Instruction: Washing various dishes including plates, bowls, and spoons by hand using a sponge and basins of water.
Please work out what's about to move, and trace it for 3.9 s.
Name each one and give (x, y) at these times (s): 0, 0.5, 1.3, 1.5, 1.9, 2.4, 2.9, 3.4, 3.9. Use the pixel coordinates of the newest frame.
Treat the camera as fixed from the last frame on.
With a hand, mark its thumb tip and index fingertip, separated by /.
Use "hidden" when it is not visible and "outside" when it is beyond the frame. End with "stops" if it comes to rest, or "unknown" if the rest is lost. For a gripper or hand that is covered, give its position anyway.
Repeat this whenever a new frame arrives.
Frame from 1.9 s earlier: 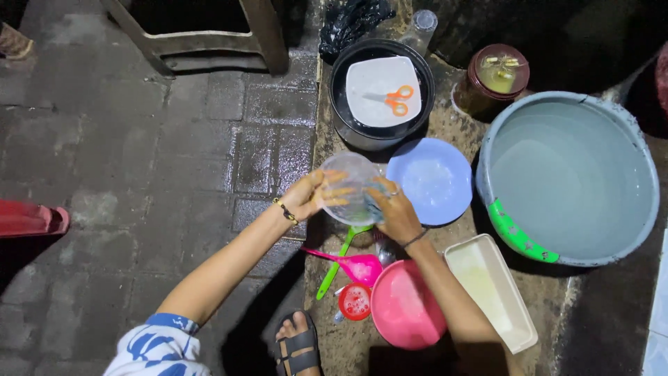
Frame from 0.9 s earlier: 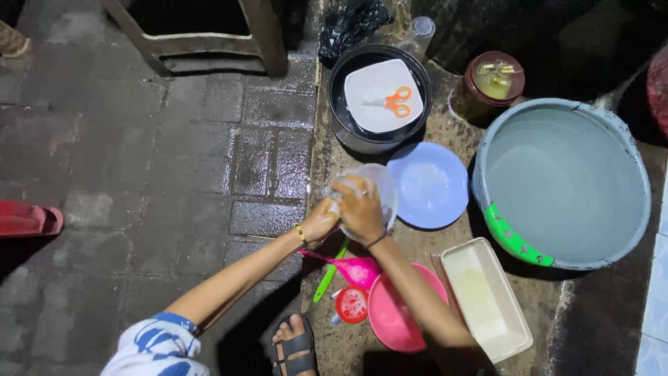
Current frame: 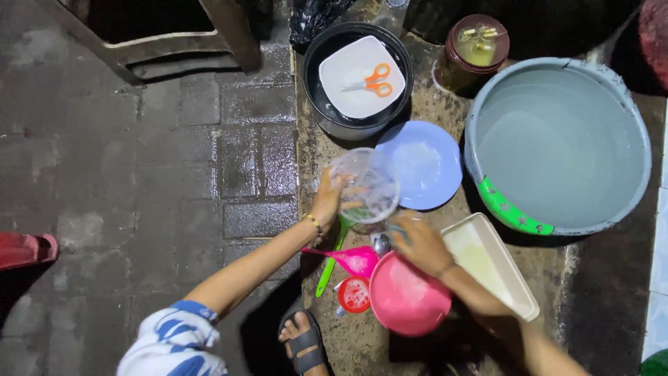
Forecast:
clear round plastic lid: (364, 186) (426, 168) stops
blue-green scrubbing sponge: (396, 232) (471, 274) (467, 276) (471, 272) (479, 256) (377, 154) (391, 148) (390, 158) (399, 187)
orange-handled scissors: (372, 81) (372, 81) (376, 80) (376, 92) (371, 101) (360, 182) (354, 190) (344, 192) (341, 210)
left hand: (337, 175)/(336, 162) (372, 102)/(375, 89) (383, 74)/(376, 88) (375, 88)/(378, 91) (361, 112)/(364, 106) (353, 184)/(360, 171) (360, 191)/(346, 191) (346, 188)/(342, 190) (338, 197)/(335, 210)
right hand: (395, 234)/(395, 221) (469, 270)/(477, 263) (450, 288)/(467, 262) (451, 281)/(469, 259) (481, 274)/(482, 251) (360, 144)/(379, 140) (378, 135)/(399, 134) (382, 140)/(403, 146) (384, 193)/(399, 179)

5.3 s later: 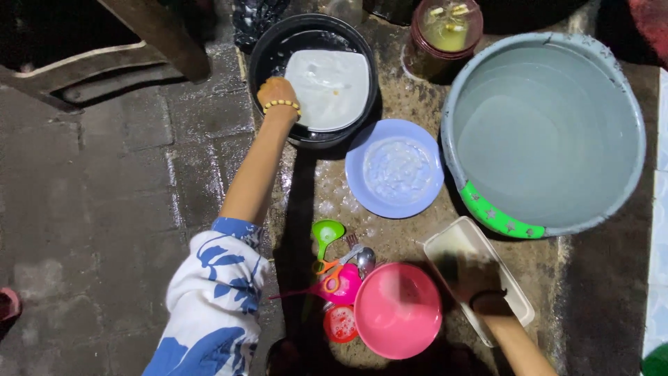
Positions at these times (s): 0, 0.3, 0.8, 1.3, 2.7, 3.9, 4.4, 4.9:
blue-green scrubbing sponge: (447, 267) (449, 267) (455, 266) (455, 266) (302, 181) (242, 206) (264, 232) (255, 241)
white square bowl: (327, 90) (331, 87) (325, 82) (325, 70) (320, 157) (294, 153) (314, 154) (299, 161)
left hand: (279, 82)/(282, 88) (286, 90)/(287, 96) (279, 79)/(276, 78) (302, 85)/(287, 80) (273, 178)/(270, 154) (261, 204)/(231, 169) (254, 167)/(252, 155) (240, 184)/(234, 158)
right hand: (451, 278)/(461, 257) (429, 226)/(440, 216) (310, 122)/(314, 120) (317, 129)/(309, 113) (300, 184)/(303, 167) (267, 216)/(263, 185) (293, 223)/(270, 195) (279, 231)/(260, 205)

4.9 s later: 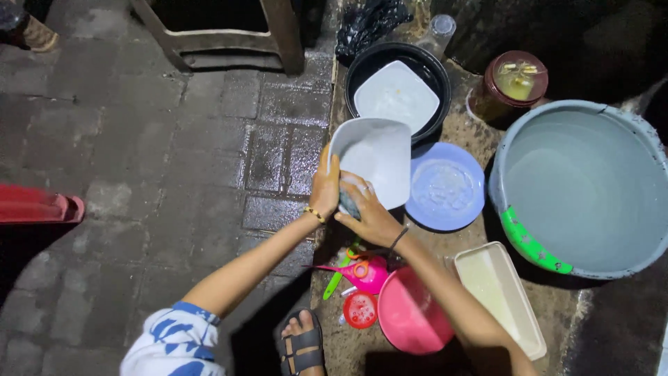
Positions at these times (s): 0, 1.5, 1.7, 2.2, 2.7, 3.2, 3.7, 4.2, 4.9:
blue-green scrubbing sponge: (350, 198) (380, 200) (415, 155) (382, 216) (450, 203) (510, 304) (498, 298) (494, 298) (496, 314)
white square bowl: (372, 162) (395, 175) (383, 194) (369, 174) (416, 213) (455, 219) (447, 211) stops
white square bowl: (397, 96) (397, 96) (397, 96) (397, 96) (397, 96) (397, 96) (401, 106) (402, 100) (414, 59)
left hand: (335, 159)/(332, 139) (359, 217)/(366, 189) (371, 219)/(375, 194) (340, 172)/(343, 161) (406, 222)/(409, 201) (448, 216)/(447, 205) (370, 96)/(370, 81) (369, 108)/(368, 107) (382, 75)/(412, 43)
right hand: (345, 212)/(337, 184) (356, 209)/(361, 192) (400, 154)/(399, 149) (364, 215)/(361, 205) (425, 201)/(433, 198) (495, 291)/(500, 292) (476, 315)/(491, 288) (466, 311)/(487, 288) (474, 318)/(493, 289)

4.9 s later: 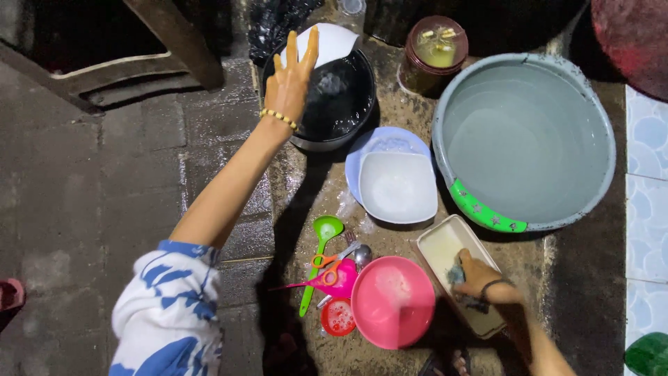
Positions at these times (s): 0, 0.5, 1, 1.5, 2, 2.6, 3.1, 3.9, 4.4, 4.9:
blue-green scrubbing sponge: (462, 278) (288, 167) (271, 188) (309, 203) (301, 178) (285, 202) (289, 202) (407, 149) (360, 186) (357, 223)
white square bowl: (318, 46) (296, 159) (287, 163) (274, 193) (276, 187) (270, 172) (286, 190) (349, 216) (352, 211) (316, 196)
left hand: (292, 68)/(311, 29) (255, 172)/(247, 154) (255, 195)/(243, 164) (239, 201)/(239, 174) (227, 193)/(229, 174) (244, 186)/(225, 162) (252, 207)/(247, 175) (312, 233)/(321, 217) (334, 234)/(338, 208) (287, 202)/(291, 184)
right hand: (447, 284)/(460, 252) (289, 188)/(276, 171) (276, 196)/(264, 189) (306, 213)/(293, 212) (299, 203)/(275, 190) (284, 230)/(272, 205) (299, 218)/(284, 206) (385, 173)/(399, 143) (341, 187)/(358, 174) (342, 233)/(346, 224)

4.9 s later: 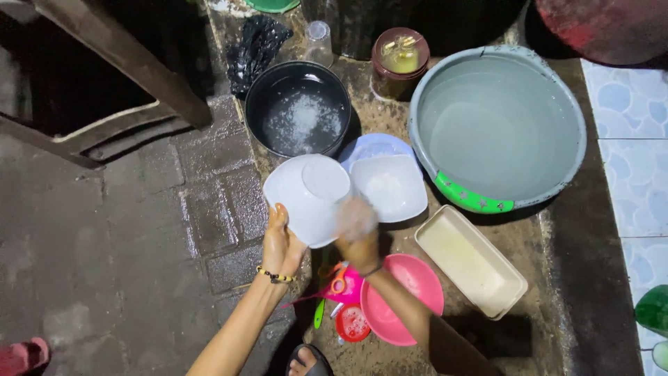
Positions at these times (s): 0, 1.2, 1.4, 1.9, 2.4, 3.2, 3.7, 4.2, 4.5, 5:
blue-green scrubbing sponge: (353, 216) (460, 256) (455, 227) (463, 260) (463, 260) (463, 260) (459, 259) (462, 257) (320, 202) (298, 206)
white square bowl: (308, 197) (383, 174) stops
grey pot with black interior: (299, 111) (299, 111) (303, 113) (292, 108) (312, 83) (298, 76) (311, 79) (270, 139) (276, 179) (278, 174)
left hand: (282, 207)/(283, 191) (300, 140)/(270, 112) (278, 143)/(250, 134) (258, 136)/(245, 130) (277, 70)/(273, 69) (310, 23)/(310, 32) (352, 74)/(346, 53) (274, 159)/(293, 125) (251, 189)/(261, 154) (245, 182)/(255, 144)
right hand: (338, 226)/(340, 217) (453, 245)/(462, 240) (440, 227)/(447, 210) (394, 217)/(389, 211) (391, 225)/(384, 219) (391, 224)/(389, 224) (457, 246)/(454, 231) (463, 267)/(453, 244) (324, 210)/(315, 188) (313, 184)/(317, 179)

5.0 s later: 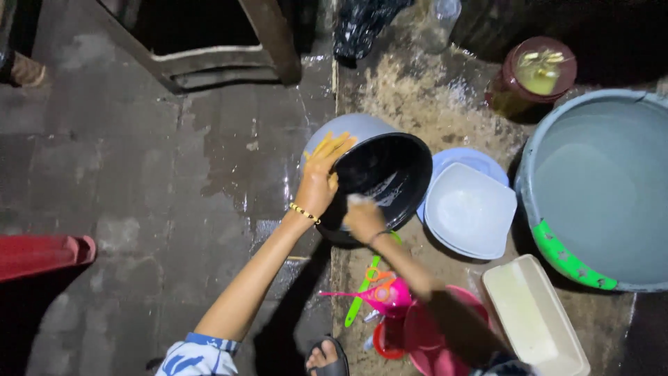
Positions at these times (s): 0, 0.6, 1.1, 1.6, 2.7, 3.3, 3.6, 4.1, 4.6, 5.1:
blue-green scrubbing sponge: (357, 203) (385, 181) (363, 198) (331, 221) hidden (391, 198) (345, 228) (394, 182) (369, 202) (341, 226)
grey pot with black interior: (367, 179) (370, 178) (372, 179) (357, 182) (377, 199) (367, 199) (370, 192) (375, 197) (368, 198) (374, 199)
left hand: (331, 176)/(360, 142) (332, 170)/(359, 139) (327, 173)/(353, 148) (315, 163)/(336, 123) (339, 199)/(362, 164) (326, 195)/(343, 155) (342, 173)/(361, 128) (335, 191)/(359, 159) (338, 188)/(361, 155) (332, 209)/(344, 170)
right hand: (384, 188)/(388, 184) (371, 183)/(381, 172) (319, 211)/(319, 196) (334, 239)/(324, 214) (348, 211)/(348, 204) (359, 234)/(372, 220) (343, 242)/(340, 219) (379, 204)/(378, 196) (330, 242)/(331, 219) (326, 243)/(333, 206)

